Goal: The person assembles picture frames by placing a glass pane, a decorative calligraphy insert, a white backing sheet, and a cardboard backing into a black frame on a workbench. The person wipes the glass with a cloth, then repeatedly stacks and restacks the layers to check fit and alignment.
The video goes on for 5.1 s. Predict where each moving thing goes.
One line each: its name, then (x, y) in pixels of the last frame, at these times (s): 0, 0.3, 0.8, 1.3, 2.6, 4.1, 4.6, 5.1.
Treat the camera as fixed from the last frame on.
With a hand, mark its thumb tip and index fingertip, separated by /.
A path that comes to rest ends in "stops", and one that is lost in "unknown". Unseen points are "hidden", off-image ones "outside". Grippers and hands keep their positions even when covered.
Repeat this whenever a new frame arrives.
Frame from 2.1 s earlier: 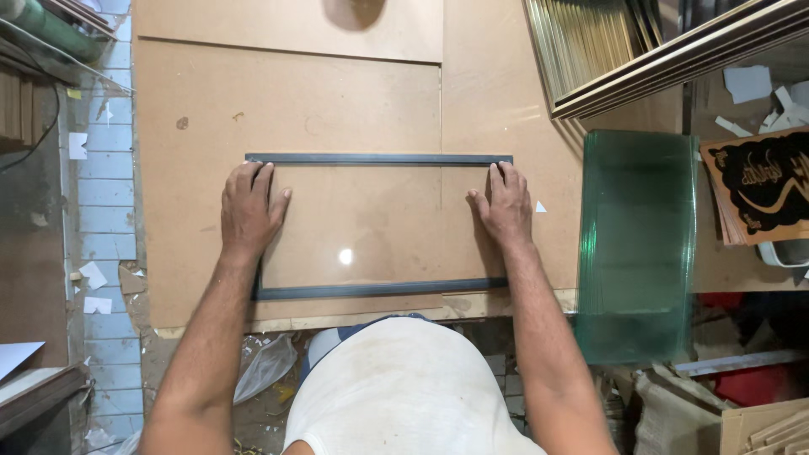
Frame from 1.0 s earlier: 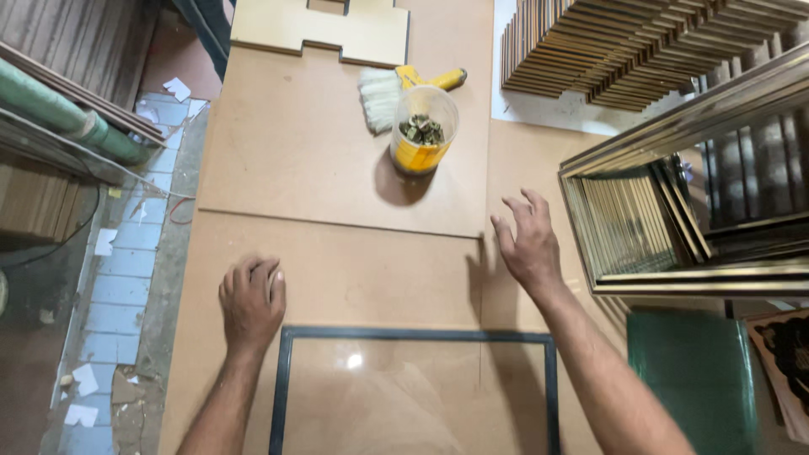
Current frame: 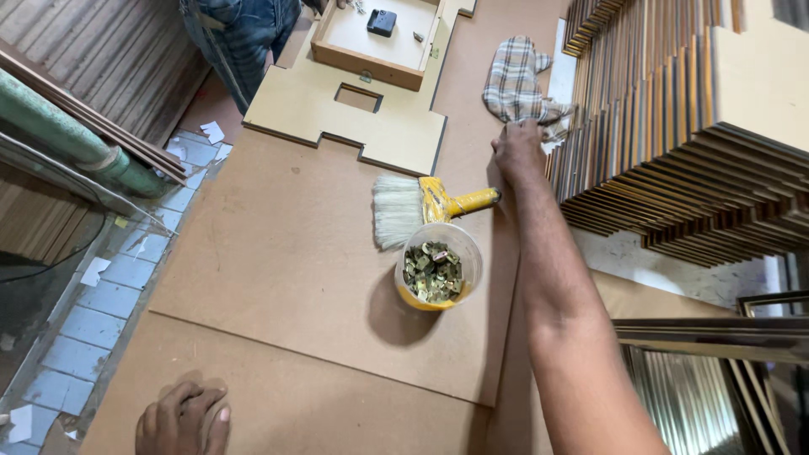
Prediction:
plaid cloth: (522, 86) (534, 245) outside outside outside (437, 421) stops
left hand: (225, 411)/(218, 392) (205, 439)/(194, 417) outside outside outside outside unknown
right hand: (490, 140)/(503, 136) (556, 302)/(570, 285) outside outside outside outside outside outside

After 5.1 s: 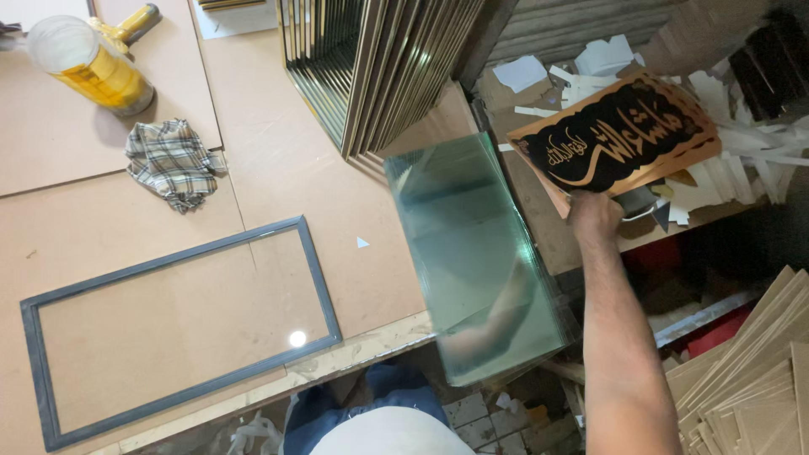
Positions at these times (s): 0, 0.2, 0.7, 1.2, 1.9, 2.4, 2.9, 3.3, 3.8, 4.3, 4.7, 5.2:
black and orange calligraphy sheet with white back: (616, 136) (589, 159) outside outside outside outside outside outside outside outside outside outside
right hand: (567, 195)/(578, 199) (581, 204)/(599, 207) (217, 436)/(212, 424) outside outside outside (164, 291)/(189, 239) outside/(39, 416) (227, 305)/(252, 269) (210, 340)/(224, 304) (204, 323)/(224, 286) (156, 338)/(170, 294)

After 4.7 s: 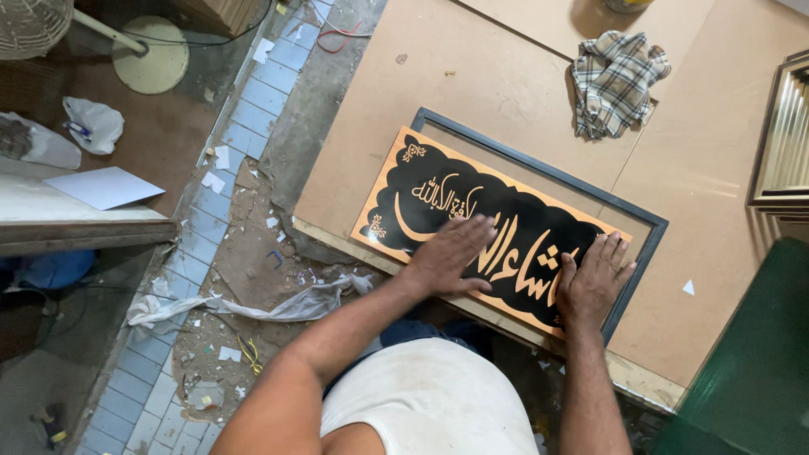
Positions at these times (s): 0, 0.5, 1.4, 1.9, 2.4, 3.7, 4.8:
left hand: (484, 283)/(486, 225) (381, 198)/(358, 155) (489, 242)/(483, 189) (416, 142)/(389, 98) (368, 204)/(358, 191) (386, 233)/(369, 211) (386, 245)/(388, 227)
right hand: (567, 253)/(605, 235) (535, 235)/(580, 213) (579, 238)/(644, 222) (580, 236)/(644, 220) (569, 240)/(624, 222) (567, 326)/(557, 345) (589, 352)/(604, 335)

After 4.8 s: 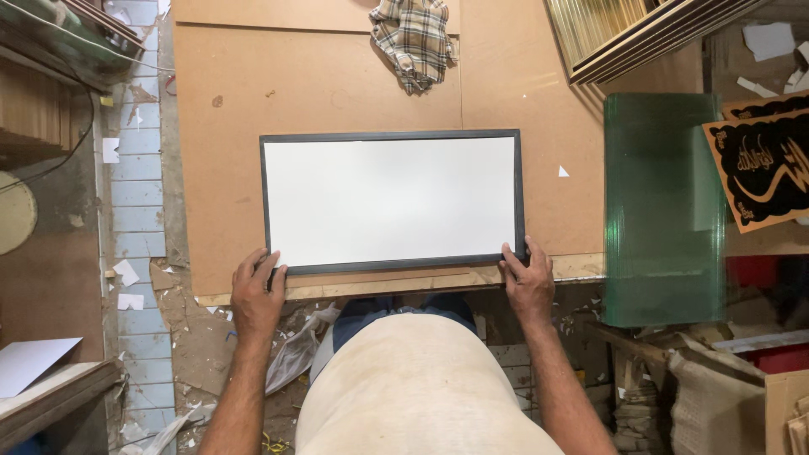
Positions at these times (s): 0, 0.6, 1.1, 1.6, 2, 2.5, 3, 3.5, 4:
brown backing board: hidden hidden outside outside outside (681, 266) (409, 214) (393, 193) (392, 201)
right hand: (501, 265)/(504, 245) (518, 268)/(536, 241) outside outside outside (758, 335)/(768, 312) (533, 258)/(541, 233) (508, 251)/(521, 226) (502, 249)/(505, 232)

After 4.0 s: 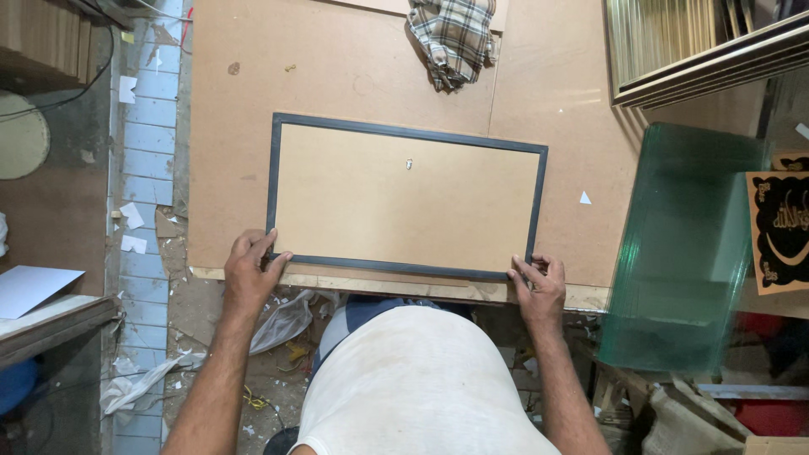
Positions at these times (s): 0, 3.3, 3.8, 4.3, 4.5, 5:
left hand: (290, 257)/(275, 231) outside outside/(14, 453) (124, 399)/(129, 269) (284, 262)/(245, 222) (271, 260)/(256, 240)

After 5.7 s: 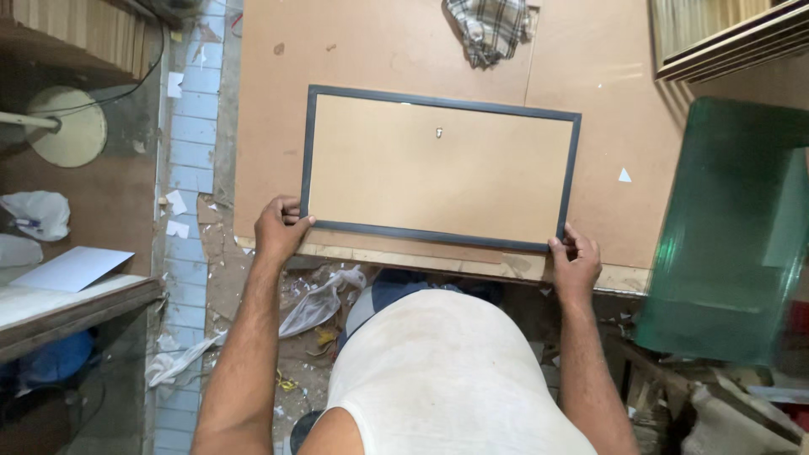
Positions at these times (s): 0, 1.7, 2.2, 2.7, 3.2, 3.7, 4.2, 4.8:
black picture frame: hidden outside outside (500, 140) (432, 170) (432, 173) (421, 167) (421, 167)
right hand: (552, 239)/(567, 223) outside outside (596, 219)/(600, 210) (539, 262)/(566, 227) (547, 261)/(569, 226) (607, 272)/(674, 262) (728, 365)/(717, 361)

